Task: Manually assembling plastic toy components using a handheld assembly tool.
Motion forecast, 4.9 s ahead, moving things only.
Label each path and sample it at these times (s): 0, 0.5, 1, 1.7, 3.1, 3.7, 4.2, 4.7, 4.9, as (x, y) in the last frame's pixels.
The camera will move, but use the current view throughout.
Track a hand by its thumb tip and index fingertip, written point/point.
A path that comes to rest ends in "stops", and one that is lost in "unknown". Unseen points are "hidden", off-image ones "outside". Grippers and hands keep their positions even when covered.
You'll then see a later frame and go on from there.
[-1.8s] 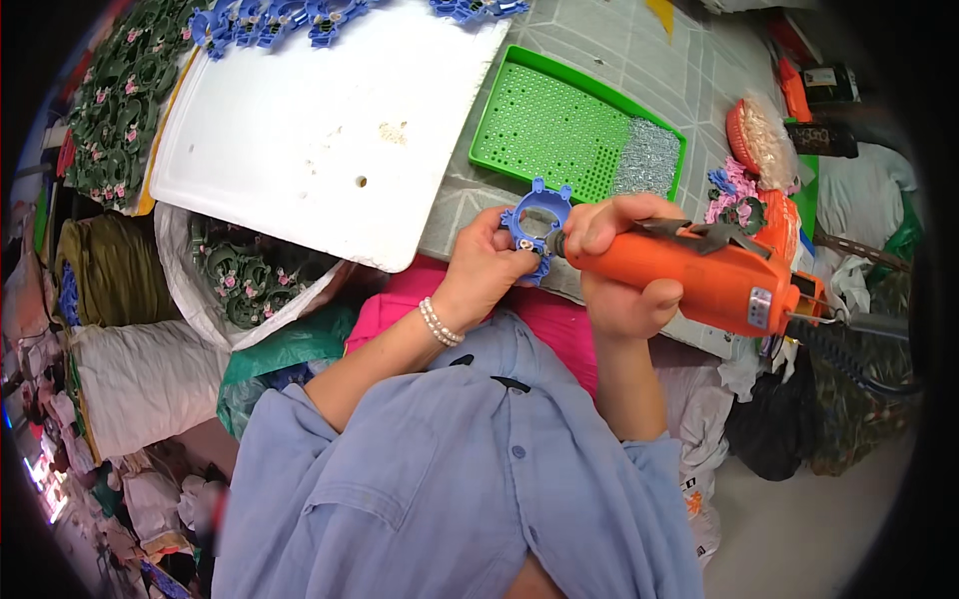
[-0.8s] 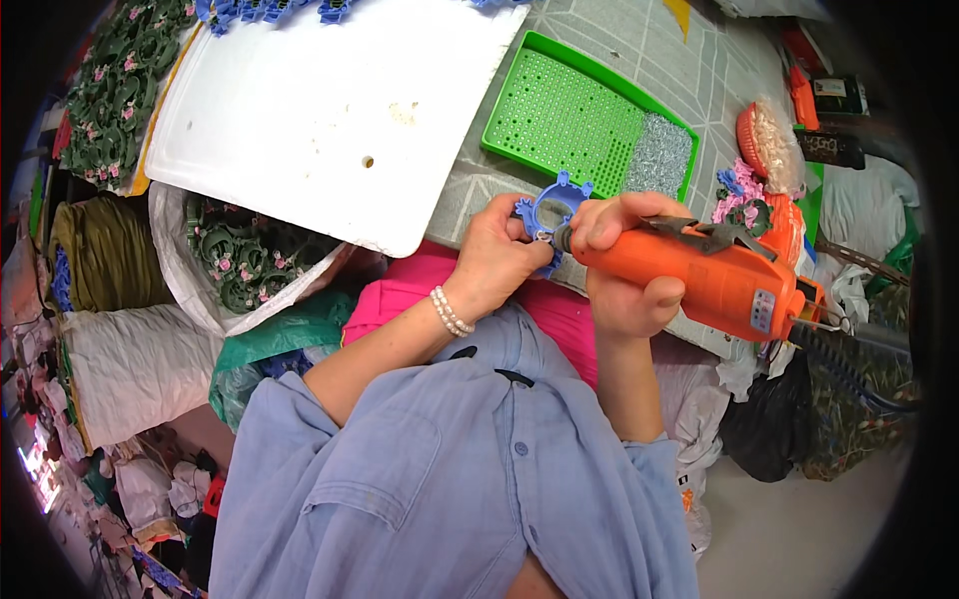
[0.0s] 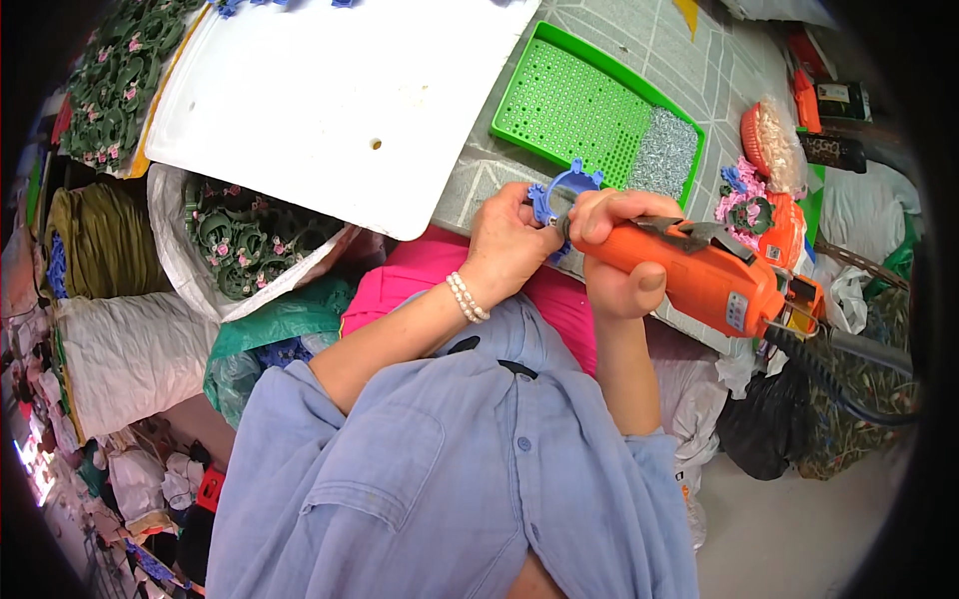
orange electric screwdriver: (682, 270) (766, 250) (757, 207) (713, 167) (706, 153) (703, 156) (692, 149) (694, 157) (705, 157)
blue plastic toy ring: (566, 205) (565, 210) (388, 237) hidden hidden hidden hidden hidden hidden
blue plastic toy ring: outside outside outside outside outside outside outside outside (503, 7)
left hand: (564, 230)/(552, 198) (559, 246)/(555, 192) (382, 277)/(385, 209) (317, 421)/(306, 406) (318, 401)/(308, 393) (286, 174)/(281, 173) outside (510, 12)/outside (493, 41)/(475, 14)
right hand: (663, 286)/(624, 199) (790, 289)/(741, 164) (765, 209)/(720, 143) (749, 158)/(692, 109) (674, 144)/(674, 107) (653, 155)/(667, 114) (644, 148)/(651, 113) (649, 155)/(652, 120) (658, 151)/(663, 119)

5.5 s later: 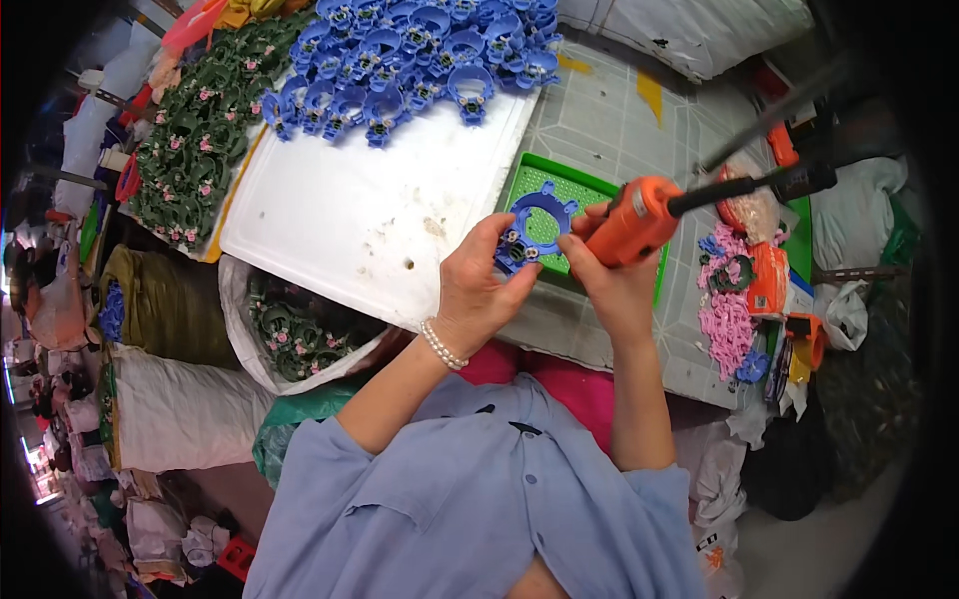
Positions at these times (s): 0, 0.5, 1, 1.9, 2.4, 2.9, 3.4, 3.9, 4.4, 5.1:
orange electric screwdriver: (632, 223) (656, 215) (656, 233) (683, 239) (669, 233) (667, 247) (664, 256) (670, 260) (660, 320) (647, 322)
blue plastic toy ring: (536, 228) (564, 249) (560, 257) (535, 267) (528, 274) (539, 278) (538, 280) (539, 285) stops
left hand: (528, 261)/(511, 218) (562, 283)/(537, 245) (544, 269)/(536, 247) (531, 282)/(534, 258) (539, 292)/(528, 270) (544, 306)/(537, 274) (542, 310)/(535, 277) (544, 313)/(534, 281) (546, 315)/(535, 287) (545, 317)/(533, 291)
right hand: (570, 238)/(591, 214) (601, 232)/(615, 214) (595, 243)/(616, 222) (625, 241)/(639, 207) (633, 225)/(630, 204) (645, 239)/(636, 219) (644, 249)/(634, 225) (652, 254)/(639, 225) (661, 339)/(621, 267) (644, 337)/(610, 271)

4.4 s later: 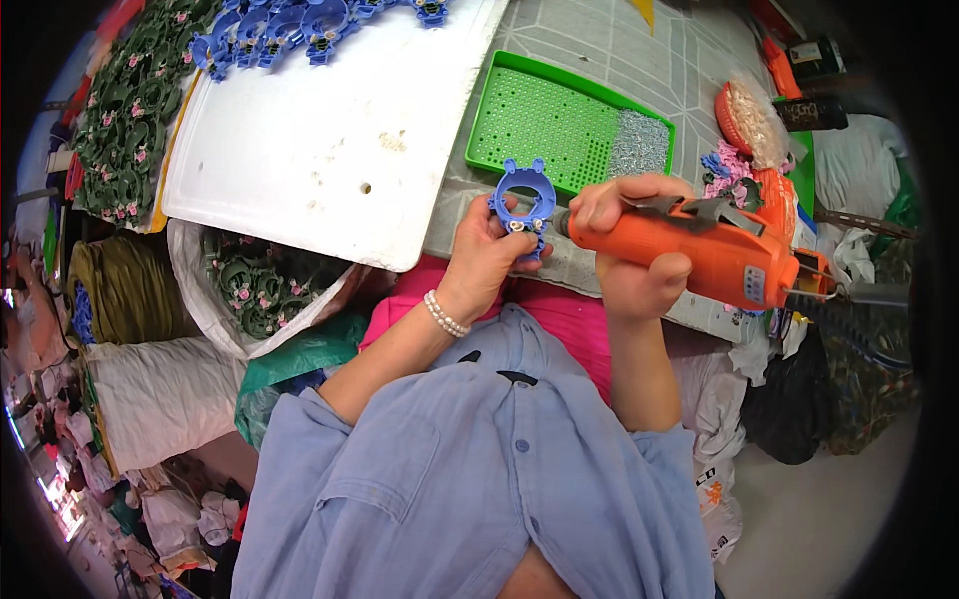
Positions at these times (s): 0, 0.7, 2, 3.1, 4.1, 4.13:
orange electric screwdriver: (686, 247) (667, 248) (689, 167) (704, 177) (652, 251) (643, 247)
right hand: (692, 272)/(632, 177) (669, 268)/(615, 183) (670, 149)/(655, 127) (692, 169)/(661, 127) (633, 256)/(593, 195) (629, 255)/(591, 196)

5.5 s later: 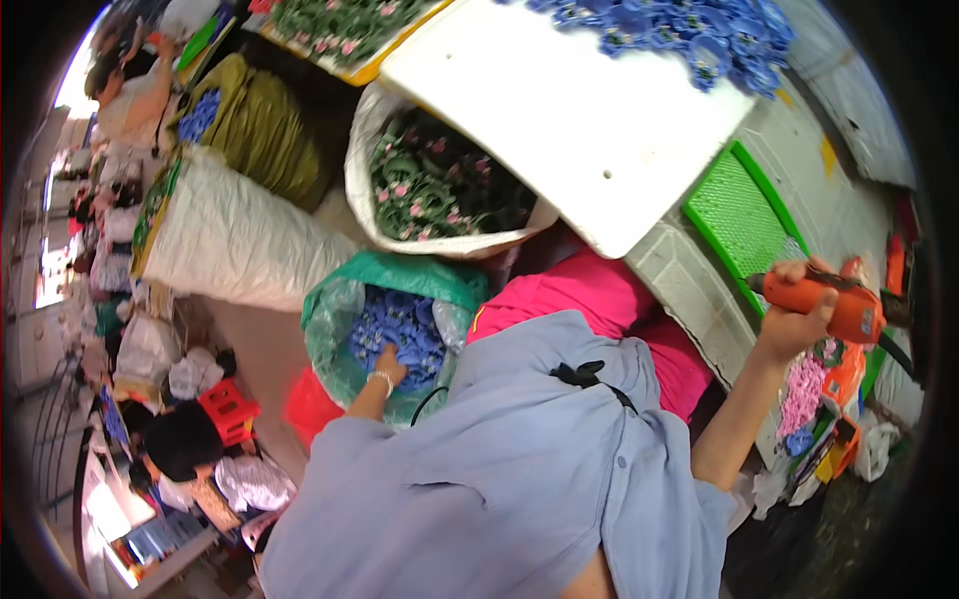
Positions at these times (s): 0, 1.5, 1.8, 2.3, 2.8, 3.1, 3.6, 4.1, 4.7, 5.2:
orange electric screwdriver: (824, 302) (810, 283) (810, 284) (809, 284) (810, 290) (822, 286) (806, 298) (803, 293) (822, 313) (808, 342)
blue plastic toy ring: hidden outside outside outside outside (697, 190) (707, 272) (709, 271) (703, 261) (701, 262)
left hand: (404, 364)/(395, 348) (548, 111)/(533, 99) outside outside outside (688, 198)/(691, 199) (703, 301)/(706, 275) (703, 301)/(700, 270) (694, 294)/(695, 263) (693, 291)/(691, 262)
right hand: (831, 296)/(813, 258) (800, 267)/(799, 251) (798, 266)/(799, 252) (796, 265)/(799, 254) (796, 270)/(799, 258) (808, 261)/(810, 254) (797, 277)/(794, 260) (794, 269)/(791, 255) (814, 294)/(810, 266) (804, 348)/(788, 283)

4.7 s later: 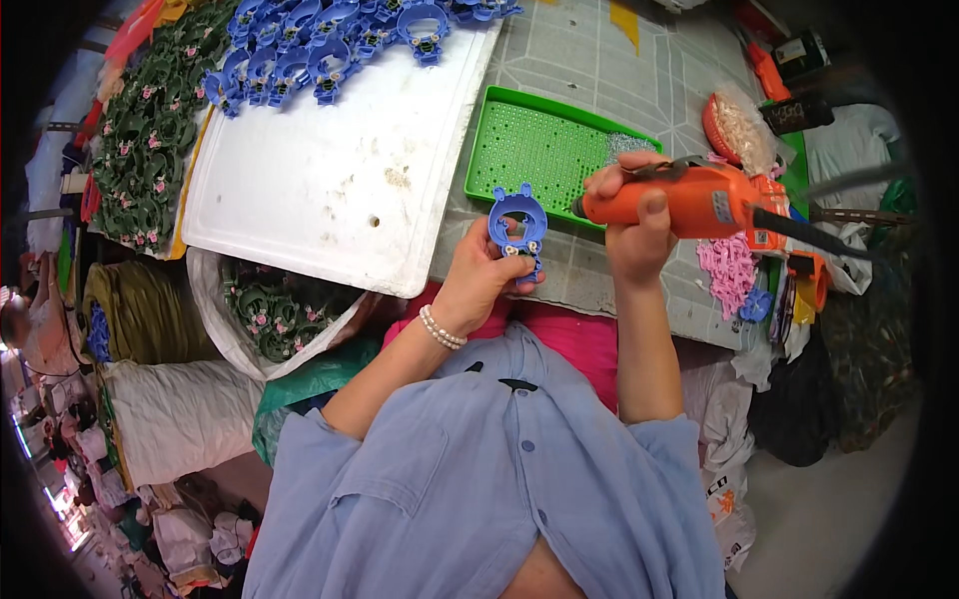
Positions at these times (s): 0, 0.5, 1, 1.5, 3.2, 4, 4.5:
orange electric screwdriver: (674, 201) (655, 259) (643, 260) (689, 226) (638, 264) (623, 266) (665, 276)
right hand: (646, 191)/(632, 158) (643, 277)/(601, 204) (623, 270)/(592, 209) (686, 227)/(641, 175) (629, 286)/(589, 213) (600, 275)/(578, 219) (656, 286)/(617, 221)

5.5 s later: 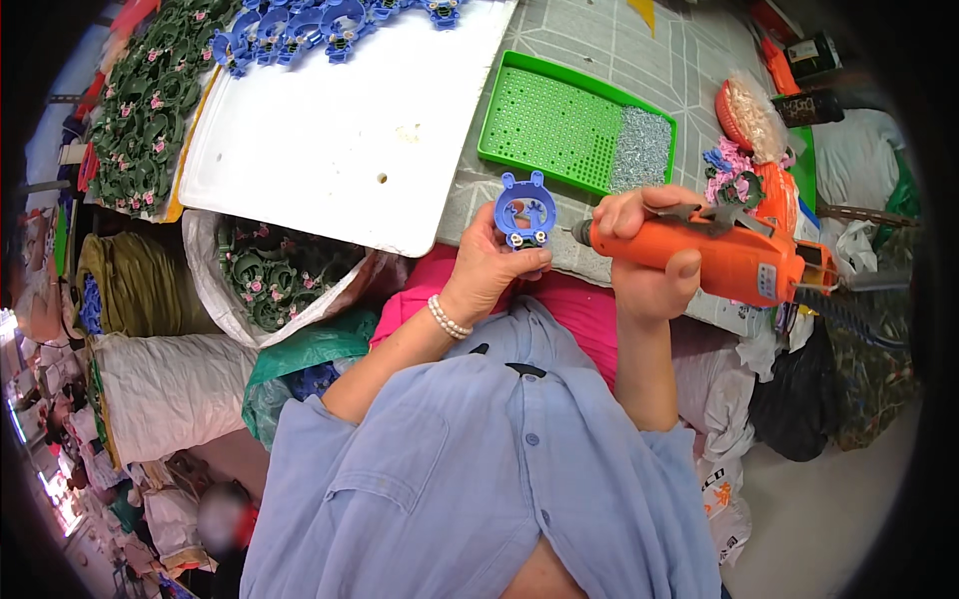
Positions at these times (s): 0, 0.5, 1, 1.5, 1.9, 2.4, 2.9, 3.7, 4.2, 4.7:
orange electric screwdriver: (697, 250) (665, 246) (667, 240) (712, 200) (700, 188) (692, 201) (671, 174) (670, 182) stops
blue plastic toy ring: (524, 213) (528, 213) (531, 214) (369, 284) (319, 396) hidden hidden hidden hidden hidden
blue plastic toy ring: (442, 9) (442, 9) (442, 9) (442, 9) (442, 9) (442, 9) (442, 9) outside outside (467, 6)
left hand: (547, 252)/(528, 210) (549, 249)/(528, 215) (552, 251)/(532, 213) (393, 318)/(364, 266) (326, 411)/(302, 391) (358, 419)/(345, 407) (334, 287)/(325, 289) (445, 21)/(418, 32) (448, 15)/(418, 28) (461, 26)/(440, 17)
right hand: (699, 266)/(652, 186) (654, 262)/(615, 191) (666, 260)/(617, 188) (738, 205)/(675, 147) (721, 186)/(657, 136) (681, 206)/(649, 165) (637, 169)/(637, 145) (629, 180)/(639, 155) (619, 191)/(633, 164) (625, 186)/(636, 162)

